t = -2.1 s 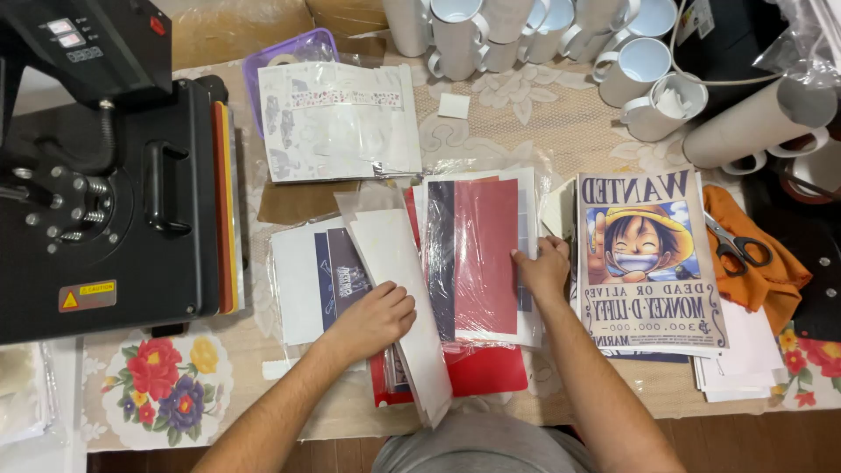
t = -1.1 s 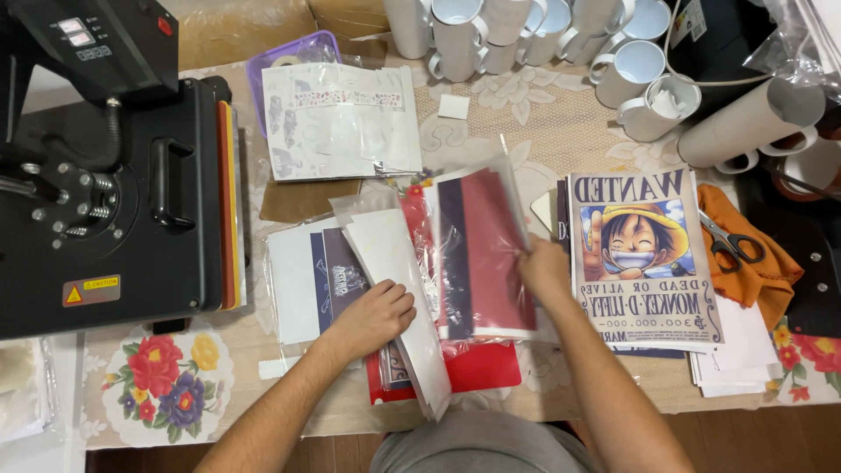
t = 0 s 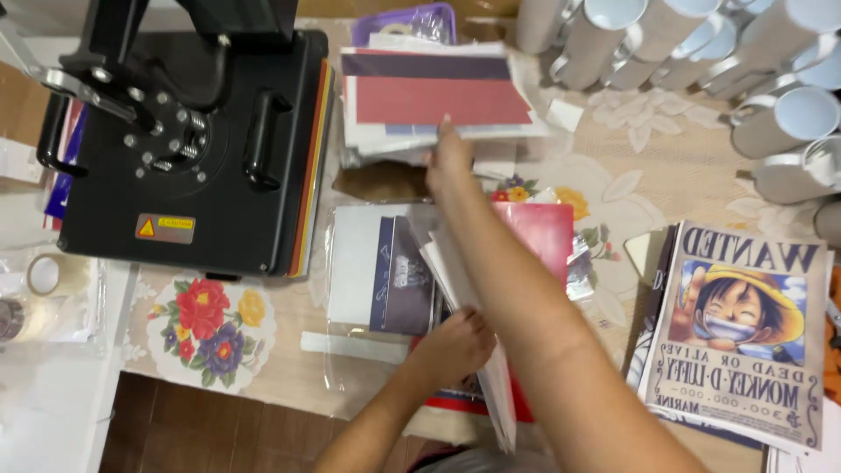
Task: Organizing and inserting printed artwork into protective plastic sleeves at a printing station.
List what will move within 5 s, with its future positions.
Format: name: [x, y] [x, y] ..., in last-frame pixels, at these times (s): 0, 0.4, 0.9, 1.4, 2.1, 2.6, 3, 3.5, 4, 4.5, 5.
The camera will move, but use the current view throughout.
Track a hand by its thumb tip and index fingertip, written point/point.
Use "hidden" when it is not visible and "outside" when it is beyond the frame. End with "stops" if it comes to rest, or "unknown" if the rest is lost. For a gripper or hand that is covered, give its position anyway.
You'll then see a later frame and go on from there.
red binder with clear plastic sleeves: [489, 313] [476, 316] [458, 313] [457, 310] [461, 311] [459, 308] [465, 314] [461, 314] [491, 325] [499, 326] [486, 327]
left hand: [492, 336]/[485, 343] [439, 343]/[440, 338] [421, 333]/[422, 329] [417, 322]/[416, 320] [428, 317]/[424, 315] [425, 313]/[421, 313] [429, 314]/[423, 313] [424, 316]/[419, 315] [492, 344]/[500, 343] [472, 348]/[475, 345] [451, 343]/[447, 339]
right hand: [446, 112]/[449, 132] [515, 305]/[539, 279] [478, 266]/[503, 271] [575, 261]/[577, 258] [510, 365]/[535, 365] [565, 374]/[562, 371] [509, 341]/[513, 323] [523, 368]/[570, 334] [543, 348]/[554, 340] [481, 378]/[479, 371] [477, 313]/[490, 300]

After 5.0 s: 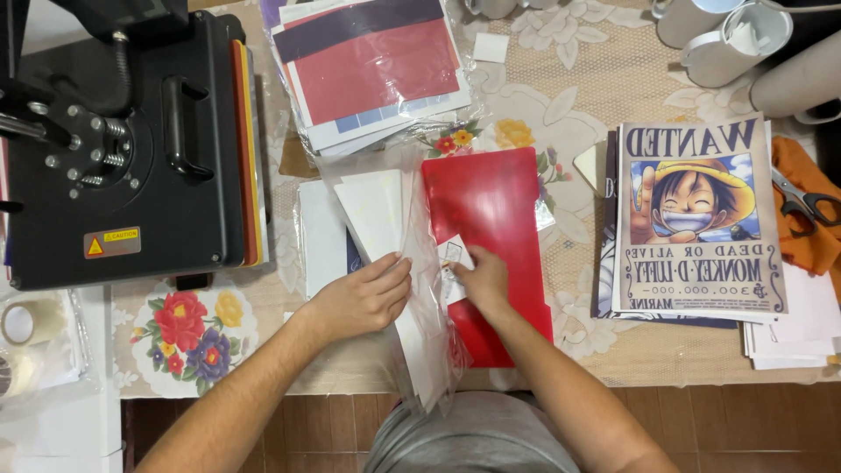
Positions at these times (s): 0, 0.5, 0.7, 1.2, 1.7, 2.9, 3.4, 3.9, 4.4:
red binder with clear plastic sleeves: [440, 268] [448, 265] [464, 260] [473, 260] stops
small white skull-and-crossbones print: [455, 267] [564, 85] stops
stack of prints with Luffy wanted poster: [699, 215] [699, 215] [699, 215] [699, 215] [699, 215] [691, 216] [683, 215] [671, 213] [673, 219]
left hand: [408, 291]/[405, 288] [419, 290]/[417, 287] [471, 282]/[469, 282] [481, 276]/[456, 237] [536, 334]/[524, 283] [634, 241]/[612, 235] [620, 231]/[613, 219] [553, 274]/[517, 255] [532, 277]/[525, 251]
right hand: [447, 266]/[458, 251] [458, 248]/[462, 216] [479, 268]/[498, 229] [475, 286]/[479, 250] [523, 278]/[541, 239] [701, 261]/[744, 220] [707, 264]/[742, 223] [683, 266]/[700, 225] [559, 286]/[550, 259]

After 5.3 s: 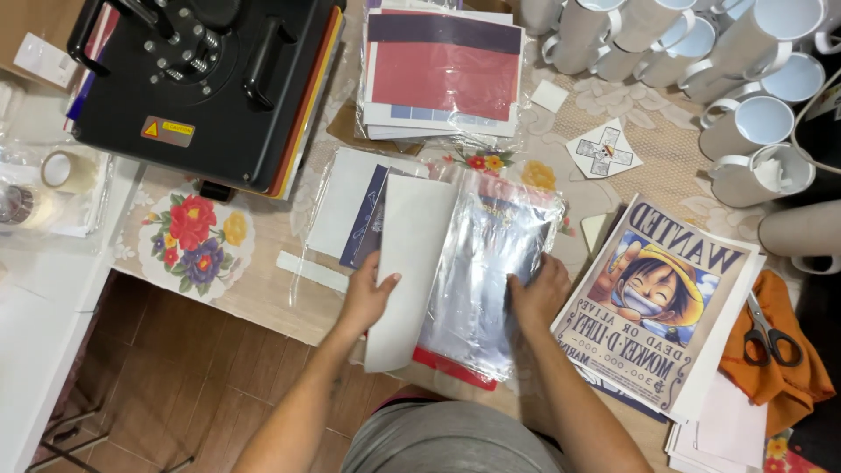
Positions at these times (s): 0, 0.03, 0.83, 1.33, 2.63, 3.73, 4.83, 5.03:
red binder with clear plastic sleeves: [447, 273] [440, 270] [423, 267] [425, 260] stops
stack of prints with Luffy wanted poster: [654, 305] [654, 305] [654, 305] [654, 305] [657, 296] [692, 316] stops
left hand: [397, 274]/[392, 253] [391, 272]/[385, 249] [322, 238]/[315, 219] [305, 239]/[309, 236] [596, 297]/[589, 284] [629, 320]/[640, 310] [615, 303]/[607, 274] [617, 302]/[616, 277]
right hand: [507, 279]/[539, 252] [510, 277]/[541, 251] [538, 282]/[558, 261] [386, 306]/[388, 269] [666, 334]/[708, 317] [639, 306]/[658, 292] [619, 322]/[650, 301] [631, 326]/[655, 303]

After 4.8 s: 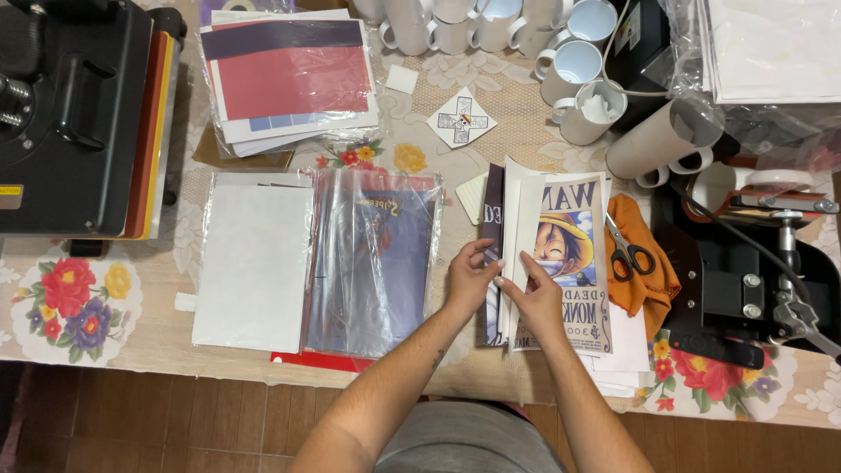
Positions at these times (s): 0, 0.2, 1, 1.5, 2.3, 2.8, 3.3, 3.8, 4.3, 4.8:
stack of prints with Luffy wanted poster: [562, 260] [562, 259] [565, 259] [570, 256] [558, 257] [559, 256] [561, 253] [567, 252] [599, 255] [635, 257]
dark purple prints with ship emblem: hidden hidden hidden hidden hidden hidden hidden [505, 186] [484, 198] [459, 192]
dark Death Note print: [493, 250] [496, 241] [497, 213] [474, 214] [465, 207] [465, 208] [445, 206] [401, 309] stops
left hand: [494, 264]/[482, 239] [497, 262]/[493, 240] [512, 256]/[508, 240] [507, 256]/[501, 239] [510, 260]/[507, 243] [509, 259]/[506, 241] [511, 260]/[510, 242] [501, 257]/[500, 243] [479, 266]/[472, 267] [459, 250]/[455, 259]
right hand: [499, 281]/[524, 254] [513, 281]/[530, 255] [505, 279]/[523, 258] [571, 288]/[586, 259] [513, 279]/[540, 250] [522, 283]/[547, 249] [535, 279]/[529, 258] [562, 285]/[558, 256] [620, 295]/[619, 265] [682, 307]/[684, 276]

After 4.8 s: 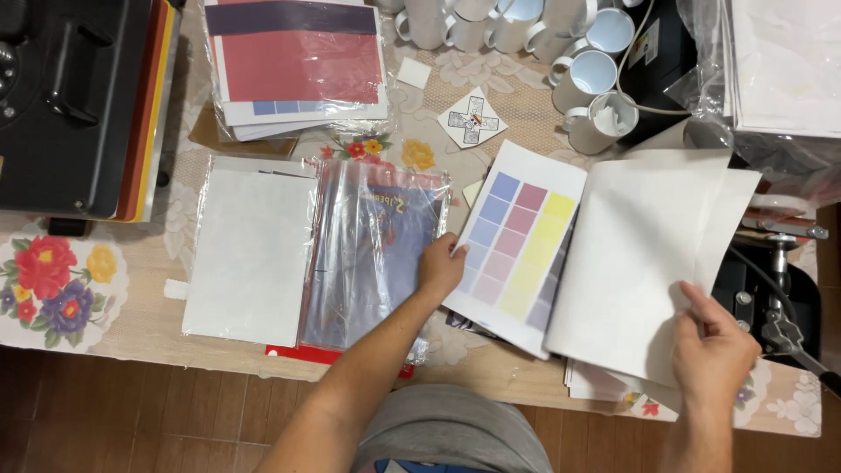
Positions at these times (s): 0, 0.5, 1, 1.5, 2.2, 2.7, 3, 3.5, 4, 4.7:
stack of prints with Luffy wanted poster: [647, 265] [614, 225] [576, 263] [544, 259] [498, 255] stops
color test chart sheet: [518, 247] [489, 238] [471, 254] [472, 249] [438, 240] [445, 244] [462, 255] [492, 236] [495, 235] [530, 209]
dark purple prints with ship emblem: [466, 188] [438, 180] [421, 187] [418, 188] [416, 212] [410, 245] [430, 241] [445, 239] stops
left hand: [464, 247]/[459, 256] [430, 240]/[430, 248] [408, 254]/[409, 256] [406, 251]/[407, 255] [423, 260]/[422, 259] [422, 269]/[432, 274] [436, 339]/[442, 299] [435, 346]/[448, 296] [430, 348]/[449, 298] [438, 335]/[454, 287]
right hand: [685, 315]/[688, 286] [652, 309]/[641, 268] [639, 316]/[629, 279] unknown

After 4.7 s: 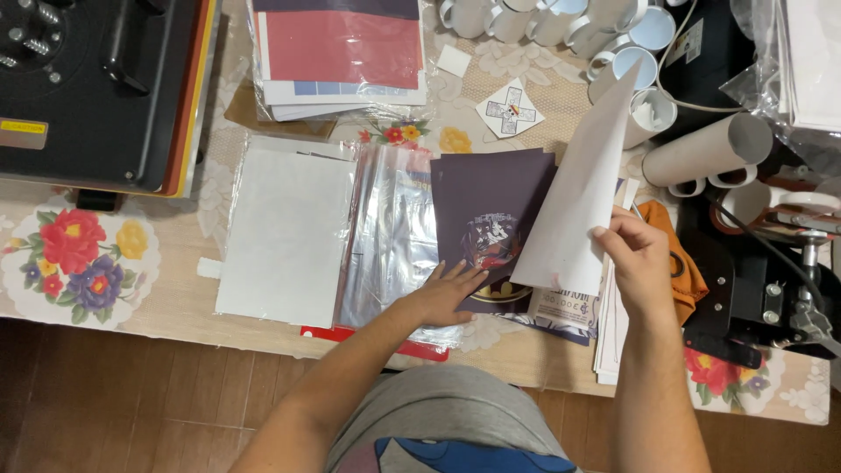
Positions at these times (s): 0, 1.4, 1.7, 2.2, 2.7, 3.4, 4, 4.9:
stack of prints with Luffy wanted poster: [570, 302] [570, 302] [570, 302] [561, 234] [577, 228] [423, 258] [427, 260] [415, 262]
color test chart sheet: [581, 197] [68, 268] stops
left hand: [472, 320]/[487, 274] [71, 309]/[63, 322] [259, 275]/[254, 259] [508, 235]/[484, 215] [538, 250]/[538, 239] [355, 274]/[351, 248] [388, 272]/[374, 244] [349, 267]/[338, 248]
right hand: [600, 231]/[601, 244] [406, 303]/[406, 288] [483, 293]/[485, 282] [569, 282]/[598, 267] [606, 259]/[628, 254] [445, 260]/[467, 242] [458, 256]/[487, 245] [464, 267]/[497, 262]

